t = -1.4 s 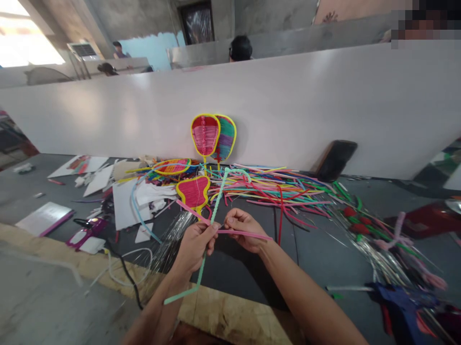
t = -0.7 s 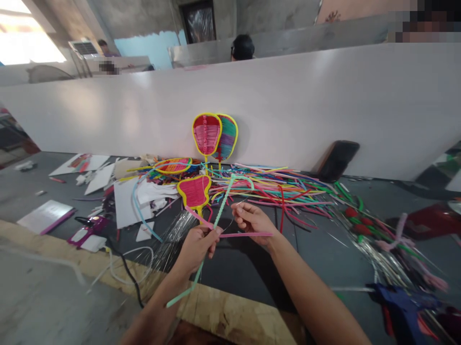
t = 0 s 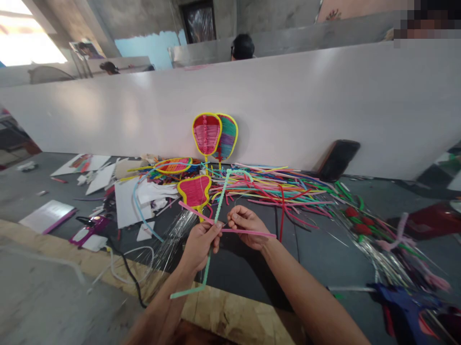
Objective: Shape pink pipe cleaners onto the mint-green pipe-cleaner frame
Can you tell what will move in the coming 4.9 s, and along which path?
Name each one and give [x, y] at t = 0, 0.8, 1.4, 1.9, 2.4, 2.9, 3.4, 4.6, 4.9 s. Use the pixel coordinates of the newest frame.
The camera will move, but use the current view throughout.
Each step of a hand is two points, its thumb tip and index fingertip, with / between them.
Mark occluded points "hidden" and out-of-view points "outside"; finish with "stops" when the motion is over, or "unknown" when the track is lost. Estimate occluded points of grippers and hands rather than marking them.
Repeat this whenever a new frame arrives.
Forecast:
mint-green pipe-cleaner frame: [214, 228] [212, 244] [234, 273] [239, 274] [240, 275] [243, 278] [243, 278] [240, 286] [227, 303]
pink pipe cleaner: [223, 230] [223, 247] [243, 277] [250, 280] [248, 279] [250, 279] [249, 278] [235, 270] [220, 291]
thin silver wire: [227, 216] [231, 217] [254, 236] [257, 243] [256, 262] [264, 256] [264, 256] hidden hidden
left hand: [222, 222]/[221, 231] [221, 245]/[220, 247] [219, 243]/[223, 235] [240, 226]/[246, 216] [243, 220]/[250, 214] [238, 225]/[244, 219] [239, 262]/[241, 262] [231, 287]/[232, 285] [236, 235]/[243, 233]
right hand: [231, 216]/[232, 215] [220, 244]/[221, 242] [241, 272]/[245, 271] [246, 275]/[246, 276] [260, 244]/[257, 240] [275, 257]/[273, 255] [284, 278]/[276, 276] [260, 267]/[260, 253] [245, 279]/[244, 264]

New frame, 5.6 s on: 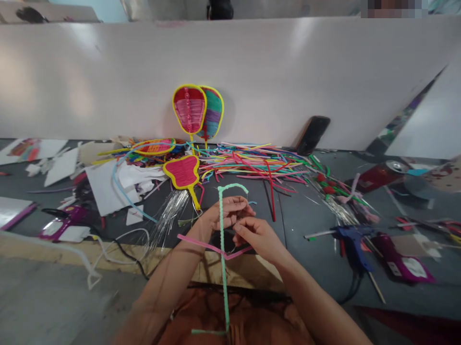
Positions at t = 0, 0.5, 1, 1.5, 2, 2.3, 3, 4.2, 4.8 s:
mint-green pipe-cleaner frame: [223, 257] [225, 256] [225, 257] [227, 261] [232, 253] [228, 253] [225, 253] [236, 243] [239, 234]
pink pipe cleaner: [217, 251] [218, 252] [218, 251] [220, 253] [221, 247] [219, 249] [216, 249] [231, 241] [238, 242]
left hand: [247, 205]/[246, 205] [235, 196]/[242, 197] [232, 201]/[239, 205] [242, 214]/[247, 217] [240, 202]/[238, 201] [243, 214]/[246, 206] [245, 213]/[243, 218] [206, 205]/[209, 204] [241, 242]/[242, 240]
right hand: [235, 225]/[235, 235] [237, 227]/[238, 237] [237, 228]/[236, 237] [240, 231]/[239, 240] [246, 228]/[242, 234] [243, 228]/[238, 234] [242, 229]/[240, 239] [251, 221]/[249, 220] [260, 214]/[255, 211]

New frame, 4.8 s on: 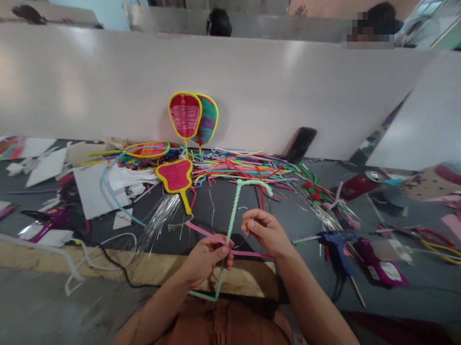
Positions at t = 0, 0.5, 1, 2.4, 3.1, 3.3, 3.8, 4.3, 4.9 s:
mint-green pipe-cleaner frame: [228, 240] [211, 205] [221, 208] [223, 215] stops
pink pipe cleaner: [227, 248] [214, 208] [219, 206] [218, 215] [218, 216] [224, 220] [225, 223] [222, 216] [221, 216]
thin silver wire: hidden hidden hidden [238, 198] [238, 207] hidden hidden hidden hidden
left hand: [229, 248]/[230, 245] [216, 206]/[216, 207] [226, 208]/[225, 208] [231, 216]/[226, 219] [232, 218]/[228, 217] [235, 221]/[231, 218] stops
right hand: [248, 220]/[244, 216] [270, 208]/[268, 207] [242, 204]/[241, 198] [237, 207]/[234, 206] [246, 198]/[241, 197] [247, 198]/[242, 198] stops

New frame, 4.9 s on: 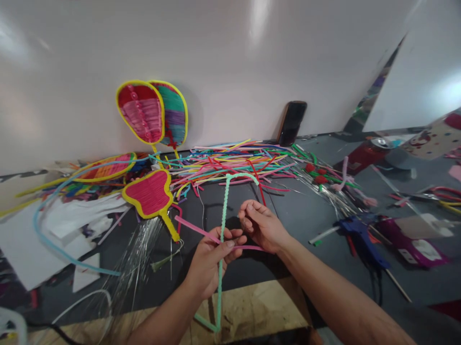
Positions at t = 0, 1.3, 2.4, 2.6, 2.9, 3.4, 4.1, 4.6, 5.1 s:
pink pipe cleaner: [218, 241] [214, 237] [222, 241] [222, 241] [221, 241] [224, 239] [225, 238] [224, 239] [229, 243]
thin silver wire: hidden [233, 208] [244, 229] [244, 229] [242, 227] [234, 211] [234, 206] stops
left hand: [238, 241]/[231, 238] [229, 233]/[224, 229] [237, 239]/[231, 239] [239, 240]/[231, 240] [235, 238]/[230, 235] [232, 235]/[229, 231] [230, 232]/[224, 231] [229, 233]/[224, 232] [231, 234]/[227, 234]
right hand: [247, 204]/[244, 209] [247, 203]/[240, 202] [249, 201]/[245, 207] [249, 201]/[245, 207] [248, 202]/[241, 205] [237, 221]/[237, 222] [232, 230]/[232, 230] [236, 218]/[231, 219] [236, 218]/[234, 219]

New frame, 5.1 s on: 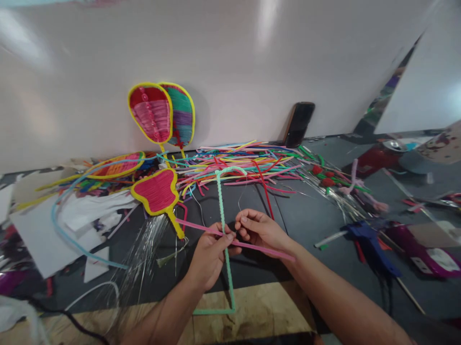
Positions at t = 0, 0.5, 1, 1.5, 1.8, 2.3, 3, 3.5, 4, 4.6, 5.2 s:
mint-green pipe-cleaner frame: [224, 237] [229, 243] [225, 239] [224, 238] [229, 242] [226, 239] [223, 239] [225, 236] [215, 228] [228, 239] [232, 240]
pink pipe cleaner: [233, 241] [238, 246] [233, 242] [232, 239] [233, 243] [230, 239] [221, 235] [221, 231] [215, 225] [231, 240] [234, 241]
thin silver wire: [239, 207] [246, 225] [242, 219] [241, 207] [250, 213] [248, 209] [241, 207] [242, 206] [230, 203] [242, 222] [246, 225]
left hand: [236, 233]/[231, 233] [243, 239]/[236, 238] [238, 234]/[232, 232] [236, 232]/[230, 232] [242, 239]/[239, 237] [239, 235]/[234, 231] [236, 233]/[234, 230] [237, 234]/[236, 230] [225, 223]/[225, 221] [240, 237]/[240, 235] [244, 239]/[242, 236]
right hand: [241, 218]/[238, 219] [254, 201]/[252, 205] [247, 208]/[242, 206] [241, 220]/[242, 222] [267, 190]/[261, 188] [266, 194]/[265, 185] [239, 223]/[238, 223] [240, 221]/[239, 218] [243, 222]/[240, 223] [251, 205]/[246, 201] [250, 207]/[248, 203]

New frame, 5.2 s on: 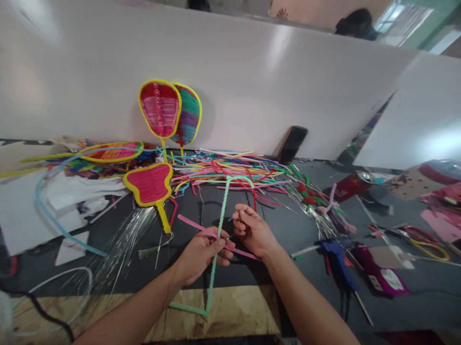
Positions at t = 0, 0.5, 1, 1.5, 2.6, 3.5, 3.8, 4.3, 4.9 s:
mint-green pipe-cleaner frame: [218, 240] [214, 234] [216, 231] [212, 233] [183, 210] [182, 210] [193, 211] [212, 174] [212, 182]
pink pipe cleaner: [220, 241] [217, 236] [218, 233] [216, 229] [190, 214] [187, 211] [195, 209] [217, 178] [210, 179]
thin silver wire: [233, 227] [232, 209] [235, 207] hidden hidden hidden hidden hidden hidden
left hand: [229, 239]/[228, 237] [224, 232]/[223, 232] [222, 231]/[221, 231] [215, 228]/[215, 229] [189, 213]/[188, 210] [188, 212]/[186, 211] [198, 214]/[196, 208] [217, 182]/[215, 182] [215, 180]/[213, 186]
right hand: [239, 211]/[238, 207] [234, 217]/[231, 219] [234, 216]/[234, 218] [222, 227]/[218, 223] [230, 218]/[225, 224] [249, 208]/[246, 216] [218, 234]/[214, 228] [217, 181]/[216, 179] [219, 181]/[218, 186]

